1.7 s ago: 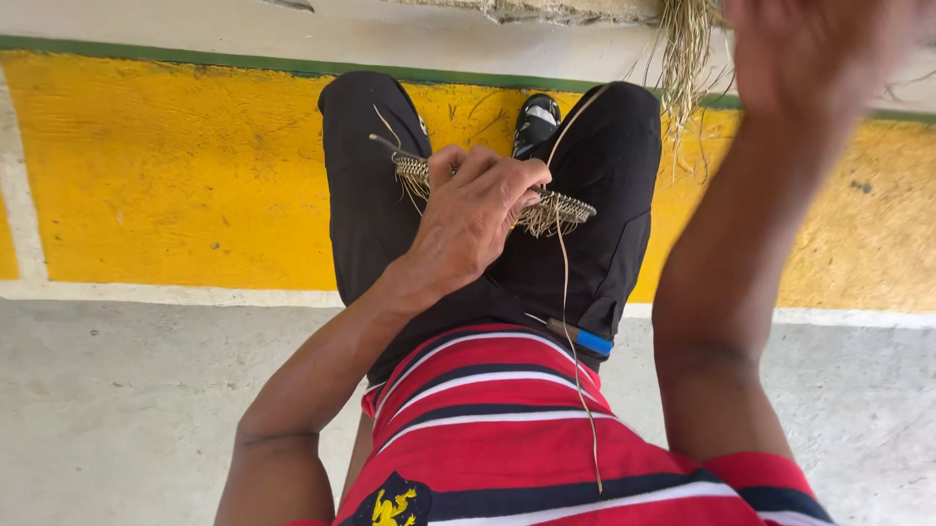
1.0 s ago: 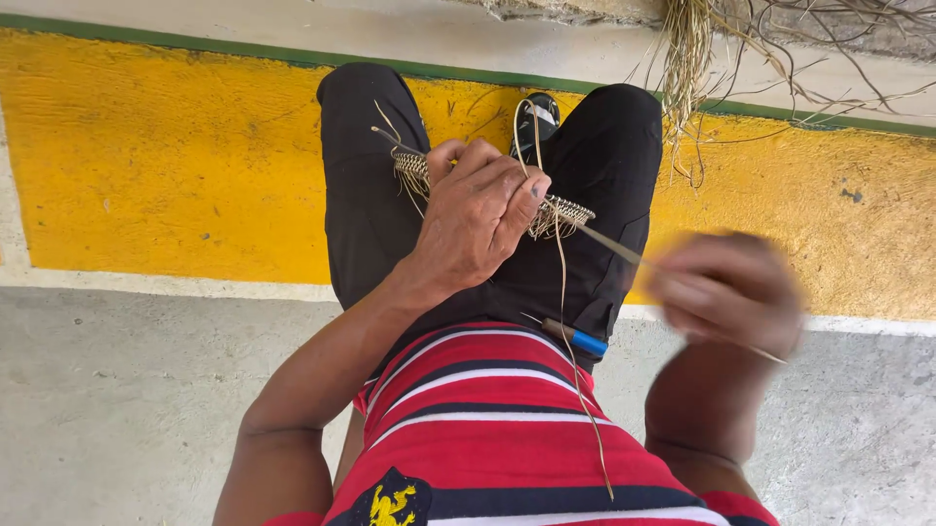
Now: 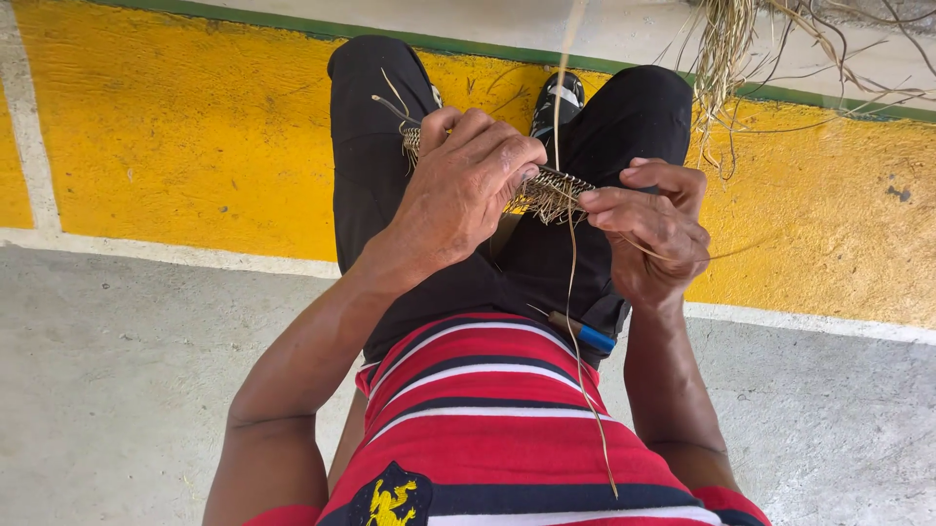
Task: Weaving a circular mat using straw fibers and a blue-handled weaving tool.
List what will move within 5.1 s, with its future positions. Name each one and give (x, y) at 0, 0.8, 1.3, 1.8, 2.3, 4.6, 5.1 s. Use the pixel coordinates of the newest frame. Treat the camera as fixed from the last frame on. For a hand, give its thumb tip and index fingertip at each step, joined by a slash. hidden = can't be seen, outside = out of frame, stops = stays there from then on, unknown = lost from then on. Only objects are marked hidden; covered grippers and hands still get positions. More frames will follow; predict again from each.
round woven straw mat: (519, 184) (518, 187) (522, 190) (537, 196) (535, 198) (532, 197) (503, 190)
long straw weaving strand: (563, 66) (563, 66) (564, 71) (572, 123) hidden (601, 130) (522, 66)
left hand: (530, 175)/(540, 156) (538, 176)/(542, 160) (536, 177)/(542, 162) (540, 206)/(543, 186) (537, 195)/(552, 178) (536, 215)/(543, 169) (558, 199)/(559, 156)
right hand: (583, 219)/(598, 220) (561, 193)/(566, 188) (559, 193)/(567, 186) (573, 144)/(571, 136) unknown

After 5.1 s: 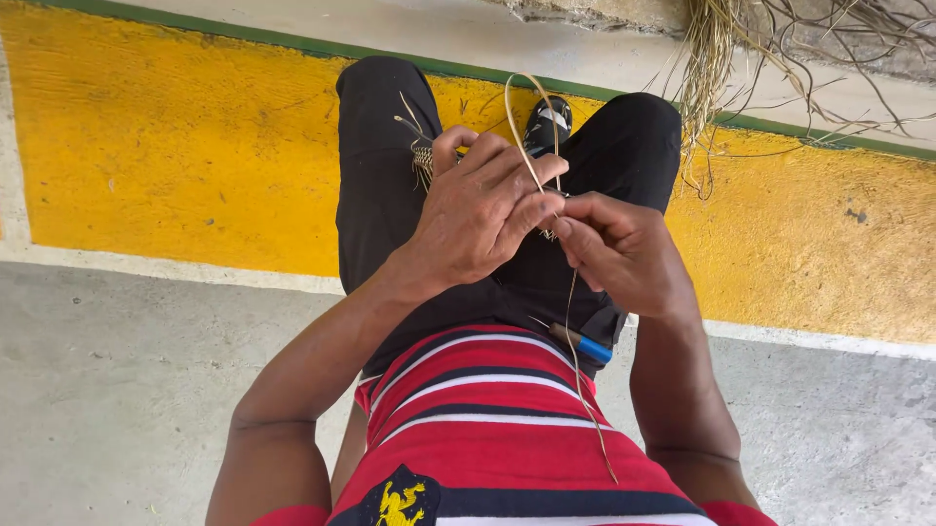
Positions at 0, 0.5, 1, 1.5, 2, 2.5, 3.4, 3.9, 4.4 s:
round woven straw mat: (505, 193) (530, 196) (524, 196) (523, 201) (534, 217) (534, 206) (529, 216) (534, 218) (535, 223)
long straw weaving strand: (524, 77) (571, 98) (561, 76) (557, 73) (582, 296) (572, 148) (559, 112) (566, 108) (552, 111)
left hand: (557, 202)/(558, 161) (563, 210)/(547, 170) (548, 206)/(544, 171) (542, 209)/(541, 175) (536, 234)/(534, 196) (546, 221)/(541, 189) (537, 211)/(564, 195) (533, 212)/(564, 195) (527, 218)/(564, 202)
right hand: (562, 223)/(549, 220) (627, 234)/(635, 238) (575, 225)/(588, 223) (553, 206)/(560, 199) (559, 211)/(549, 202) (649, 31)/(641, 44) (579, 165)/(570, 174) (569, 150)/(545, 172) (561, 158)/(561, 160)

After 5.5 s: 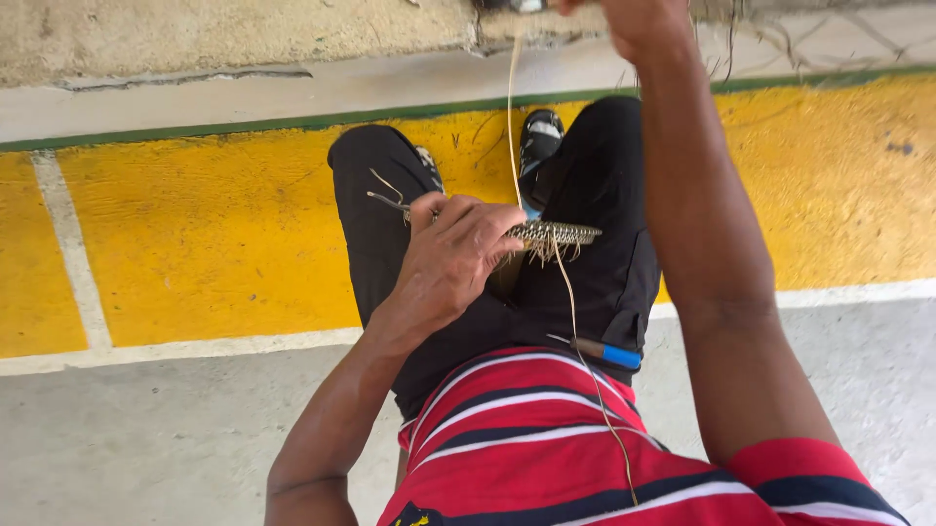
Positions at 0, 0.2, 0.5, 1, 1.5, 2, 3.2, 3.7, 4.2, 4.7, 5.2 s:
round woven straw mat: (524, 234) (522, 230) (520, 224) (506, 243) (539, 214) (540, 213) (499, 235) (494, 258) (496, 281) (481, 247) (450, 114)
long straw weaving strand: (510, 117) (512, 160) (508, 140) (512, 200) (512, 171) (500, 169) (487, 129) (518, 177) (547, 223) (515, 177) (542, 171)
small wooden-handled knife: hidden (543, 16) (548, 49) (559, 130) (573, 228) (578, 217) hidden hidden hidden hidden outside
left hand: (519, 249)/(523, 216) (519, 244)/(512, 207) (520, 249)/(512, 216) (527, 304)/(518, 281) (536, 215)/(518, 188) (533, 223)/(514, 196) (511, 310)/(499, 289) (495, 338)/(483, 316) (482, 364)/(476, 351) (483, 314)/(463, 286) (458, 193)/(415, 148)

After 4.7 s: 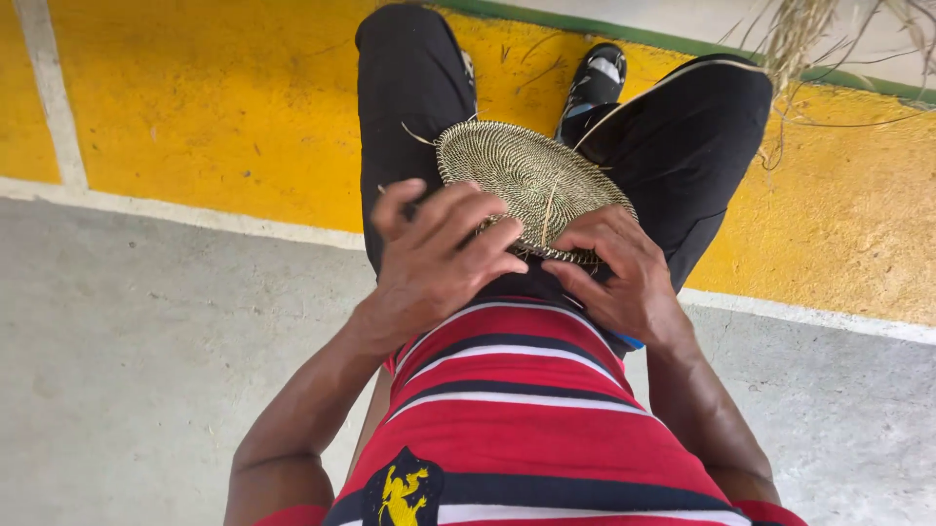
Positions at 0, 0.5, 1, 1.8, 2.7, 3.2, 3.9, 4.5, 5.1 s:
round woven straw mat: (535, 190) (554, 11) (546, 81) (555, 74) (638, 167) (632, 168) (631, 173) (626, 178) (618, 181)
long straw weaving strand: (607, 117) (644, 117) (685, 118) (661, 166) (711, 341) (721, 341) (723, 333) (721, 324) (687, 284)
small wooden-handled knife: hidden outside outside outside (727, 249) (728, 241) (737, 242) (741, 247) outside
left hand: (519, 265)/(509, 230) (536, 119)/(496, 47) (499, 101)/(485, 49) (532, 112)/(530, 86) (630, 245)/(649, 227) (626, 246)/(644, 228) (628, 251)/(643, 232) (627, 253)/(644, 235) (601, 238)/(611, 226)
right hand: (547, 276)/(561, 250) (518, 146)/(535, 112) outside outside (658, 238)/(674, 209) (664, 240)/(681, 211) (670, 247)/(676, 226) (679, 251)/(678, 237) outside

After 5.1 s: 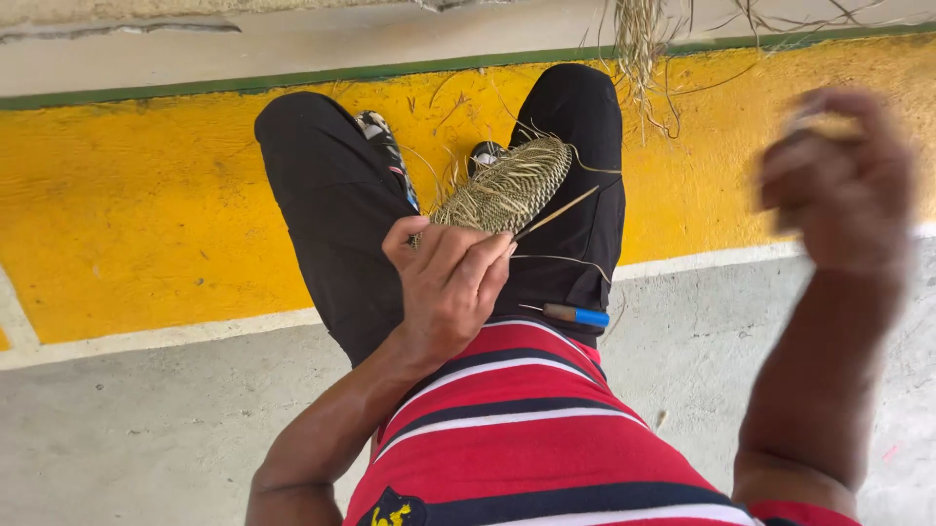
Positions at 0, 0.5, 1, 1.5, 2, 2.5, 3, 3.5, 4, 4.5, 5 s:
round woven straw mat: (497, 194) (499, 186) (501, 187) (495, 183) (496, 185) (425, 156) (497, 169) (511, 177) (513, 175) (464, 155) (387, 167)
long straw weaving strand: (588, 263) (620, 311) (604, 261) (596, 257) (596, 260) (553, 199) (627, 303) (635, 297) (611, 256) (576, 230) (511, 191)
small wooden-handled knife: (819, 129) (557, 233) (583, 205) (615, 182) (587, 212) (577, 140) (522, 215) (564, 219) (616, 171) outside outside
left hand: (505, 247)/(503, 235) (529, 247)/(528, 232) (529, 250)/(531, 229) (517, 237)/(515, 223) (518, 245)/(516, 230) (390, 162)/(378, 156) (502, 227)/(494, 216) (534, 243)/(535, 225) (530, 239)/(528, 227) (451, 217)/(438, 205) (364, 191)/(354, 186)
right hand: (791, 155)/(791, 117) (561, 234)/(566, 207) (592, 211)/(597, 192) (630, 195)/(626, 157) (593, 215)/(585, 193) (591, 141)/(578, 133) (526, 211)/(524, 193) (572, 218)/(571, 204) (642, 173)/(638, 162) outside outside

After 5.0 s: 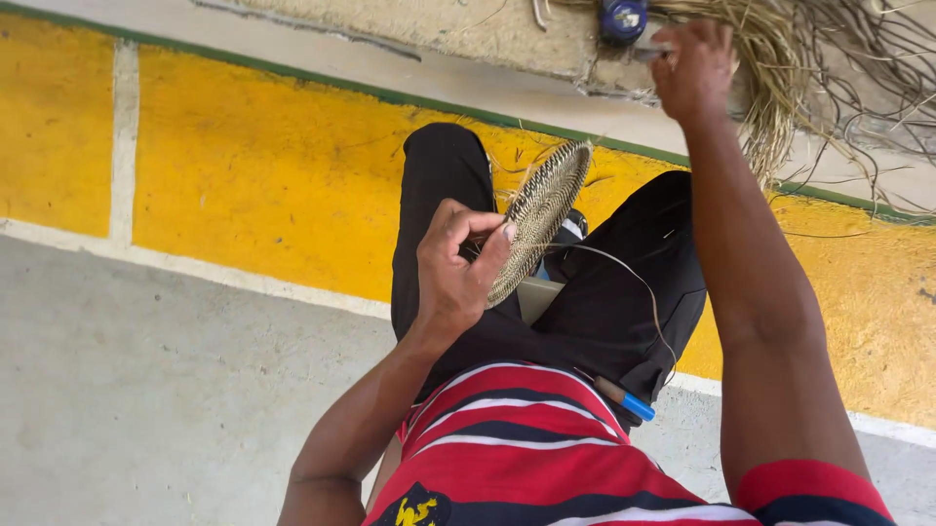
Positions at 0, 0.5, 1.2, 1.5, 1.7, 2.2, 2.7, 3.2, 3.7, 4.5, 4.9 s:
round woven straw mat: (535, 219) (548, 188) (583, 292) (585, 286) (578, 274) (579, 256) (565, 247) (568, 242) stops
long straw weaving strand: (636, 278) (578, 199) (617, 267) (606, 252) (604, 178) (696, 179) (674, 210) (690, 198) (774, 278) (651, 176) (657, 179)
left hand: (509, 230)/(501, 223) (543, 212)/(531, 216) (593, 304)/(595, 290) (581, 296)/(597, 284) (587, 279)/(602, 262) (603, 248)/(604, 244) (616, 232)/(617, 221) (624, 255)/(621, 221) (622, 219)/(616, 209) (623, 222)/(611, 213) (611, 232)/(616, 223)
right hand: (654, 62)/(652, 52) (542, 275)/(563, 239) (626, 321)/(625, 304) (612, 312)/(610, 295) (615, 286)/(614, 266) (628, 212)/(623, 212) (877, 177)/(874, 173) (654, 261)/(656, 233) (733, 323)/(712, 309) (625, 262)/(625, 264) (661, 296)/(678, 295)

